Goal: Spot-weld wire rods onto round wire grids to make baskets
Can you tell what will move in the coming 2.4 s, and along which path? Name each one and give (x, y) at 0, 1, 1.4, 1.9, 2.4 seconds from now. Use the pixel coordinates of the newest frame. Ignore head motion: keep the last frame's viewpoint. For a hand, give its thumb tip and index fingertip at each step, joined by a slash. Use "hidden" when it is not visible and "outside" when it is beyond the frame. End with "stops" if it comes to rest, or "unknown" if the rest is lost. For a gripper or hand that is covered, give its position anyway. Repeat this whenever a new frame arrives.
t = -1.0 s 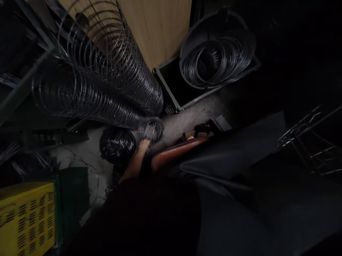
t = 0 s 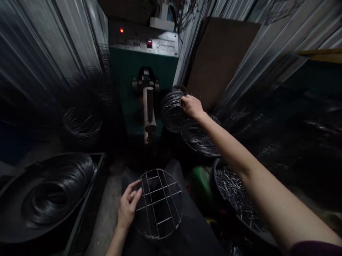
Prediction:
thin wire ring: (175, 108) (157, 201) (158, 199) stops
left hand: (141, 190)/(141, 181) (132, 192)/(131, 181) (130, 196)/(131, 186) (134, 201)/(132, 190) (145, 204)/(135, 186)
right hand: (182, 104)/(181, 101) (149, 168)/(148, 167) (171, 176)/(168, 174) (172, 177)/(168, 172) (180, 204)/(180, 184)

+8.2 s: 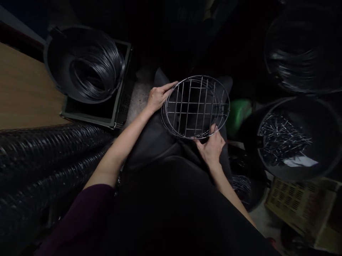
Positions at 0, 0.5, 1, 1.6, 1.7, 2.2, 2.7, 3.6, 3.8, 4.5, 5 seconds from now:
round wire grid basket frame: (196, 107) (196, 104) (195, 107) (194, 104) (195, 108) (194, 107) (198, 104) hidden hidden (210, 86) (205, 92)
left hand: (174, 88)/(177, 81) (174, 77)/(177, 75) (177, 85)/(180, 75) (179, 83)/(183, 75) stops
right hand: (193, 135)/(212, 123) (232, 118)/(228, 110) (225, 111)/(224, 102) (222, 115)/(221, 109) (222, 116)/(222, 109) (218, 126)/(219, 115) (190, 134)/(216, 121) (267, 118)/(265, 116) (283, 115)/(279, 113) (271, 110)/(274, 108) (235, 117)/(230, 117)

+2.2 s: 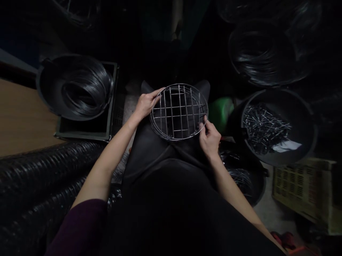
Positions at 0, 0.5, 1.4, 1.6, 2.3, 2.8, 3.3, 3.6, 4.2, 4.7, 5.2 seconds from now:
round wire grid basket frame: (179, 112) (182, 109) hidden hidden (188, 94) (185, 98) (186, 89) (189, 63) (186, 55) (184, 52) (179, 55)
short wire rod: hidden hidden hidden hidden hidden (209, 117) (181, 92) hidden hidden hidden hidden
right hand: (202, 126)/(202, 117) (181, 137)/(201, 122) (247, 113)/(246, 112) (259, 109)/(257, 108) (249, 106)/(251, 104) (215, 117)/(212, 117) (182, 101)/(179, 93) (188, 74)/(182, 69) (185, 73)/(178, 71) (185, 63)/(179, 58) (184, 55)/(177, 50)

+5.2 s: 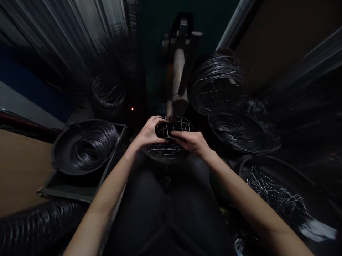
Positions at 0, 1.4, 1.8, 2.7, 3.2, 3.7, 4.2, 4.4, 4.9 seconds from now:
round wire grid basket frame: (171, 137) (165, 138) (170, 141) (171, 139) (171, 134) (170, 125) (165, 119) (168, 119) (168, 119)
left hand: (167, 141)/(167, 123) (157, 145)/(147, 121) (165, 150)/(165, 132) (167, 142)/(166, 125) (167, 134)/(165, 119) (165, 128)/(159, 108) (159, 140)/(146, 116) (159, 142)/(149, 114) (160, 141)/(149, 114)
right hand: (175, 138)/(170, 133) (198, 172)/(194, 163) (171, 149)/(170, 143) (175, 140)/(172, 135) (178, 131)/(177, 131) (198, 132)/(198, 130) (243, 188)/(244, 188) (253, 182)/(252, 180) (243, 171)/(246, 175)

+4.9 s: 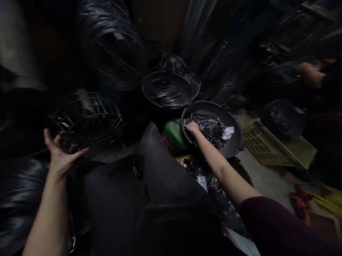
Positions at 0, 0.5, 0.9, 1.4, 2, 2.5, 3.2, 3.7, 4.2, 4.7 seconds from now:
round wire grid basket frame: (88, 119) (91, 146) (96, 153) (102, 149) (101, 140) (96, 142) (89, 132) (91, 127) (88, 149) (97, 140)
left hand: (93, 149)/(52, 127) (85, 171)/(43, 152) (94, 169)/(88, 149) (97, 166)/(88, 144) (99, 158)/(86, 136) (94, 153)/(81, 130) (84, 140)/(72, 116) (83, 147)/(50, 134) (95, 160)/(77, 141) (97, 152)/(82, 137)
right hand: (186, 126)/(189, 127) (151, 144)/(154, 136) (110, 152)/(104, 152) (115, 152)/(108, 149) (110, 144)/(105, 142) unknown

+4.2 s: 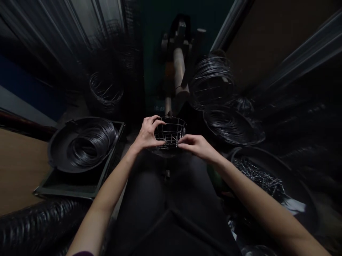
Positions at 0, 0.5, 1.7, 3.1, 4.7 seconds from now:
round wire grid basket frame: (169, 133) (172, 131) (170, 126) (171, 121) (163, 114)
left hand: (164, 142)/(164, 125) (167, 138)/(166, 124) (169, 128)/(167, 114) (167, 119)/(163, 107) (151, 134)/(144, 109)
right hand: (178, 145)/(178, 144) (178, 137)/(172, 133) (179, 125)/(178, 125) (198, 127)/(198, 124) (246, 173)/(242, 169)

